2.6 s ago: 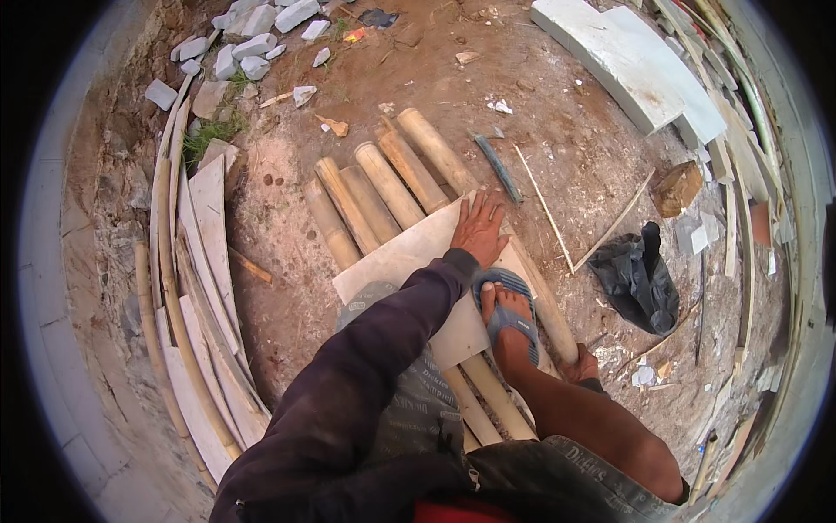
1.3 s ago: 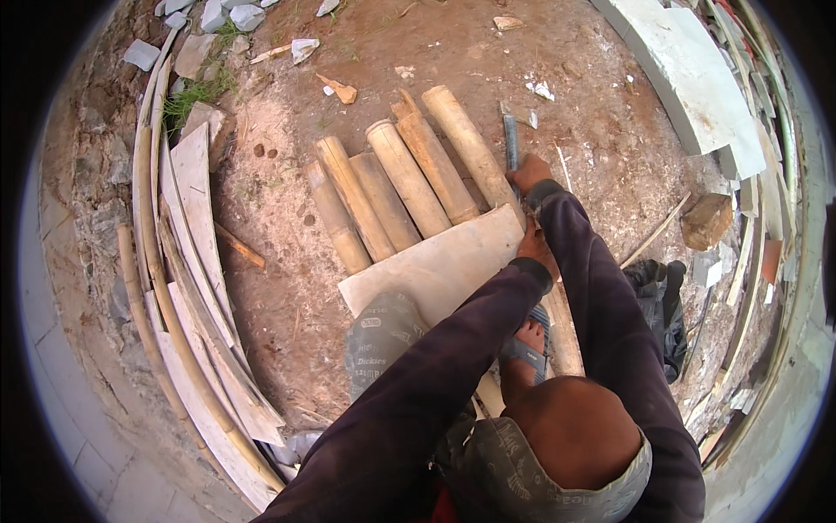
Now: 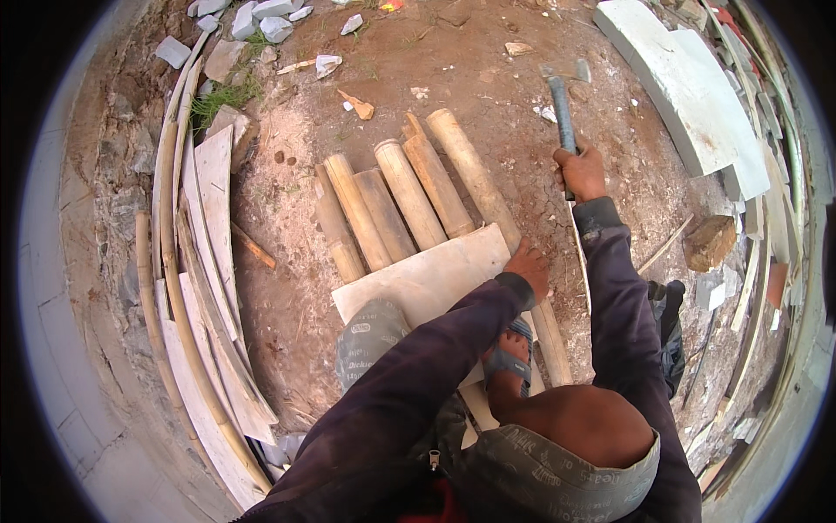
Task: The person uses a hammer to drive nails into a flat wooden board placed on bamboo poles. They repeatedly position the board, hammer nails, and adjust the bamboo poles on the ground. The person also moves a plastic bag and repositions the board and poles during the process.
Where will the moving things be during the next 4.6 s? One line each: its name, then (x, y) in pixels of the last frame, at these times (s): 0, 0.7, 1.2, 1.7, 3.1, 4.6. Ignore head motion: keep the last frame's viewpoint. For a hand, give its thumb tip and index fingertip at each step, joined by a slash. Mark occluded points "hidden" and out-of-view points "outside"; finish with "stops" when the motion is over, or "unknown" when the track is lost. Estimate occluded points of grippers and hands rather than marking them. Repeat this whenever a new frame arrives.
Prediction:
hammer with blue-grey handle: (563, 115) (607, 77) (564, 107) (566, 172) (580, 338) (617, 348)
flat pale wooden board: (428, 284) (428, 284) (428, 284) (428, 284) (425, 302) (388, 282)
thick bamboo pole: (520, 255) (520, 253) (518, 254) (516, 248) (526, 273) (522, 280)
left hand: (544, 284)/(541, 277) (547, 282)/(541, 276) (542, 288)/(535, 281) (540, 278)/(531, 276) (448, 204)/(426, 207) (534, 261)/(518, 256)
right hand: (554, 155)/(557, 146) (601, 114)/(597, 124) (564, 138)/(565, 151) (556, 202)/(558, 208) (552, 369)/(573, 344) (612, 397)/(627, 382)

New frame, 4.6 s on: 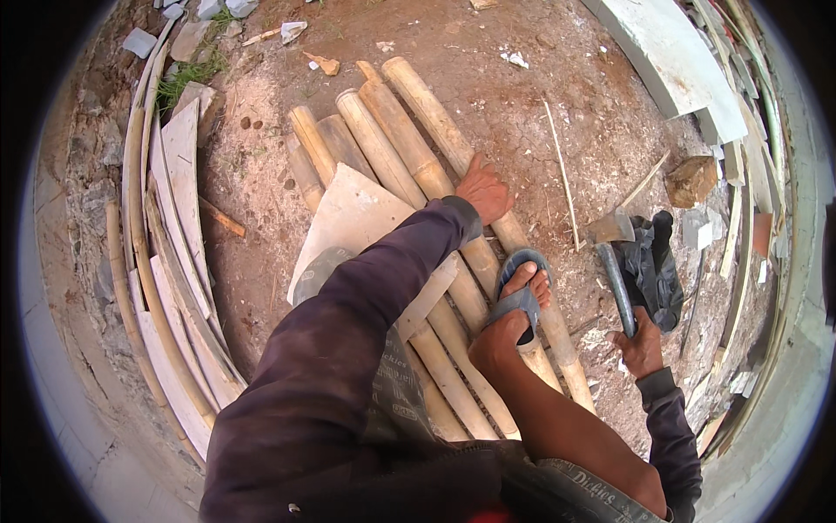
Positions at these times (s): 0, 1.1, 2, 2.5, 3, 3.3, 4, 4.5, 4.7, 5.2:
hammer with blue-grey handle: (614, 275) (525, 123) (607, 18) (594, 17) (576, 26) (508, 52) (435, 94) (489, 97) (620, 200) (582, 315)
thick bamboo pole: (503, 220) (503, 211) (492, 194) (492, 196) (487, 195) (487, 199) (483, 202) (486, 214) (495, 234) (509, 232)
left hand: (513, 196)/(496, 195) (513, 200)/(493, 194) (507, 201)/(493, 204) (501, 203)/(495, 202) (501, 206)/(494, 205) (497, 207)/(490, 205) (502, 200)/(486, 203) (499, 198)/(486, 199) (495, 187)/(488, 187) (423, 272)/(441, 208)
right hand: (613, 335)/(627, 319) (542, 142)/(532, 157) (589, 32)/(571, 38) (570, 34)/(555, 43) (559, 36)/(544, 49) (523, 67)/(514, 85) (455, 101)/(460, 122) (502, 122)/(512, 138) (637, 264)/(641, 259) (573, 351)/(579, 349)

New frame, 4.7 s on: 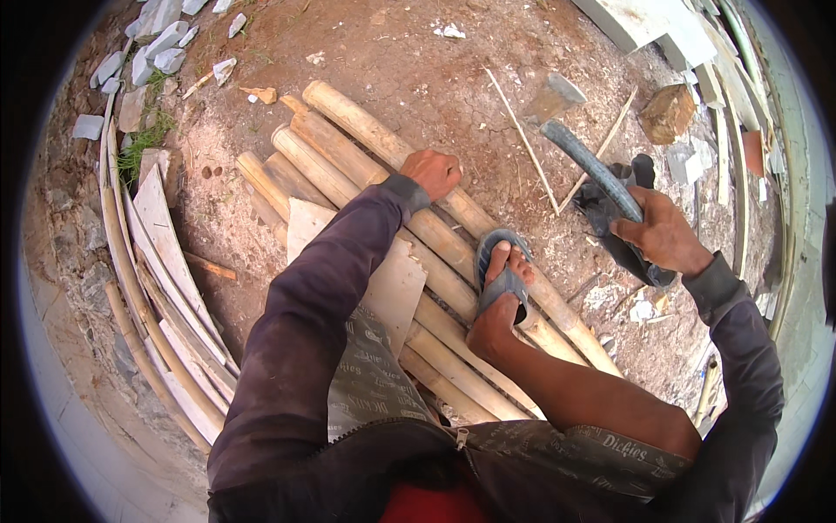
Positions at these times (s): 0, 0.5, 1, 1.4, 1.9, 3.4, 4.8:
hammer with blue-grey handle: (585, 160) (582, 274) (579, 269) (577, 269) (542, 233) (705, 136) (550, 248)
flat pale wooden board: (366, 281) (338, 267) (344, 267) (351, 276) (263, 318) (270, 314) (270, 314)
thick bamboo pole: (470, 216) (485, 230) stops
left hand: (456, 171)/(450, 172) (407, 272)/(407, 207) (403, 259)/(406, 200) (394, 261)/(384, 207) (279, 265)/(263, 262) (376, 308)/(380, 326) (374, 303)/(363, 315)
right hand: (616, 226)/(622, 218) (580, 312)/(586, 309) (568, 309)/(587, 293) (572, 302)/(583, 292) (549, 265)/(555, 260) (671, 171)/(676, 171) (537, 284)/(558, 273)

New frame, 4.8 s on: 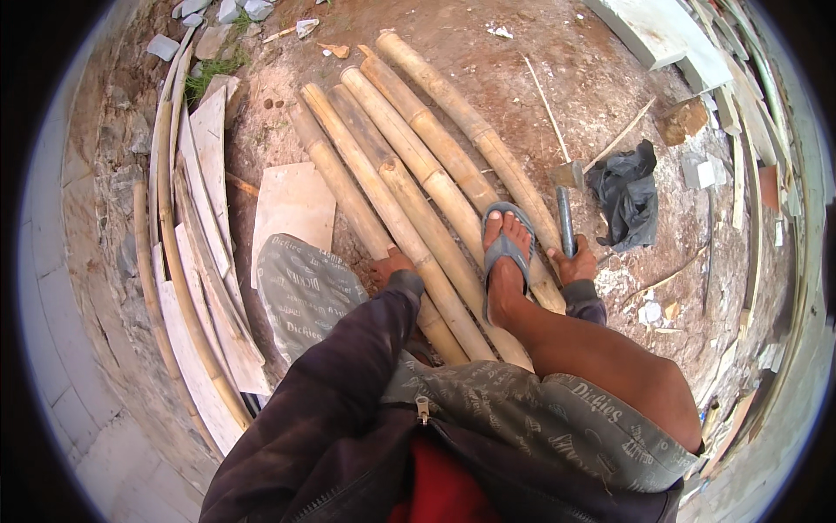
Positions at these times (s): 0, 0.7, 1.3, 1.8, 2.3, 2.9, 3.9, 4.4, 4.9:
hammer with blue-grey handle: (566, 216) (574, 225) (486, 25) (468, 8) outside (489, 12) (591, 183) (569, 208) (569, 207)
thick bamboo pole: (500, 160) (505, 166) (490, 147) (485, 144) (484, 144) (481, 142) (506, 173) (508, 181) (508, 181)
left hand: (391, 241)/(376, 256) (544, 185)/(530, 180) (537, 182)/(530, 188) (538, 183)/(532, 185) (537, 189)/(531, 189) (537, 184)/(532, 185) (533, 167)/(526, 172) (484, 124)/(482, 115) (361, 127)/(359, 123)
right hand: (550, 249)/(572, 244) (559, 258)/(575, 252) (498, 37)/(493, 49) (472, 17)/(472, 31) outside/(475, 16) (467, 23)/(467, 39) (581, 214)/(586, 221) (558, 246)/(573, 243) (558, 242)/(570, 244)

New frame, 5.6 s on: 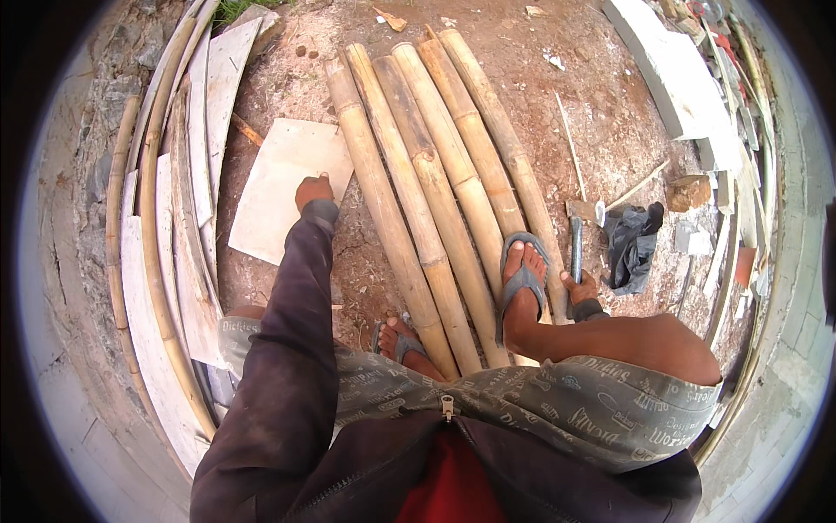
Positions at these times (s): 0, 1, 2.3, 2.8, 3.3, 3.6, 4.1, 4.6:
hammer with blue-grey handle: (576, 243) (574, 241) (574, 242) (575, 240) (591, 131) (459, 27) (354, 26) (360, 31)
flat pale wooden board: (287, 186) (282, 173) (457, 195) (462, 218) stops
left hand: (325, 179)/(314, 191) (255, 224)/(259, 224) (362, 219)/(362, 216) (389, 238)/(372, 236) (353, 180)/(340, 189) (315, 200)/(295, 192) (319, 208)/(300, 198) unknown
right hand: (561, 273)/(568, 276) (556, 275)/(559, 272) (558, 271)/(560, 271) (558, 272)/(564, 270) (625, 178)/(623, 155) (514, 36)/(485, 18) outside/(370, 3) (384, 8)/(373, 19)

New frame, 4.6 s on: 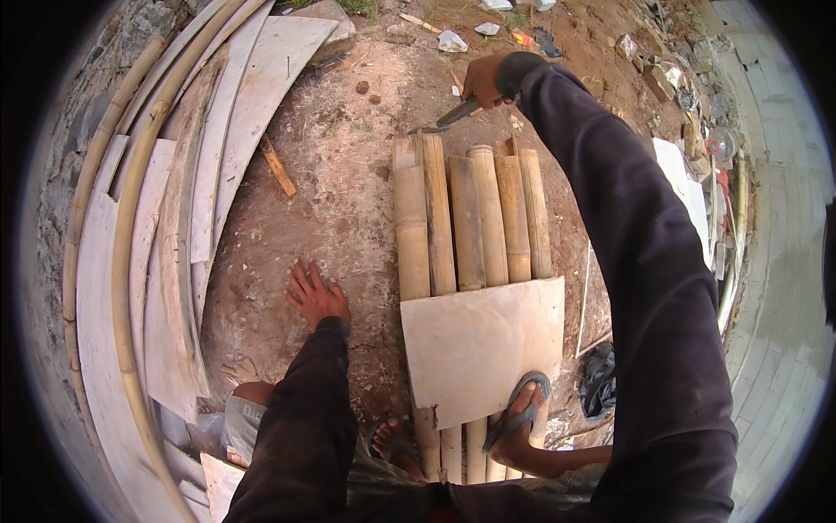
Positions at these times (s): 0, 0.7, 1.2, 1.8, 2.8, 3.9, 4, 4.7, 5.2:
hammer with blue-grey handle: (456, 115) (607, 303) (569, 365) (562, 397) (562, 397) (562, 396) (559, 382) (590, 370) (621, 367)
flat pale wooden board: (482, 346) (482, 346) (479, 334) (449, 313) (510, 350) stops
thin bent bamboo strip: (577, 354) (577, 354) (577, 354) (610, 355) (718, 357) stops
small metal nails: hidden hidden hidden hidden (520, 349) (501, 303) (516, 303) (546, 292) (546, 304)
right hand: (492, 103)/(469, 104) (609, 342)/(611, 322) (557, 399)/(561, 389) (596, 397)/(592, 392) (621, 382)/(616, 384) (563, 392)/(570, 388) (547, 400)/(558, 393) (567, 395)/(566, 392) (594, 393)/(598, 382)

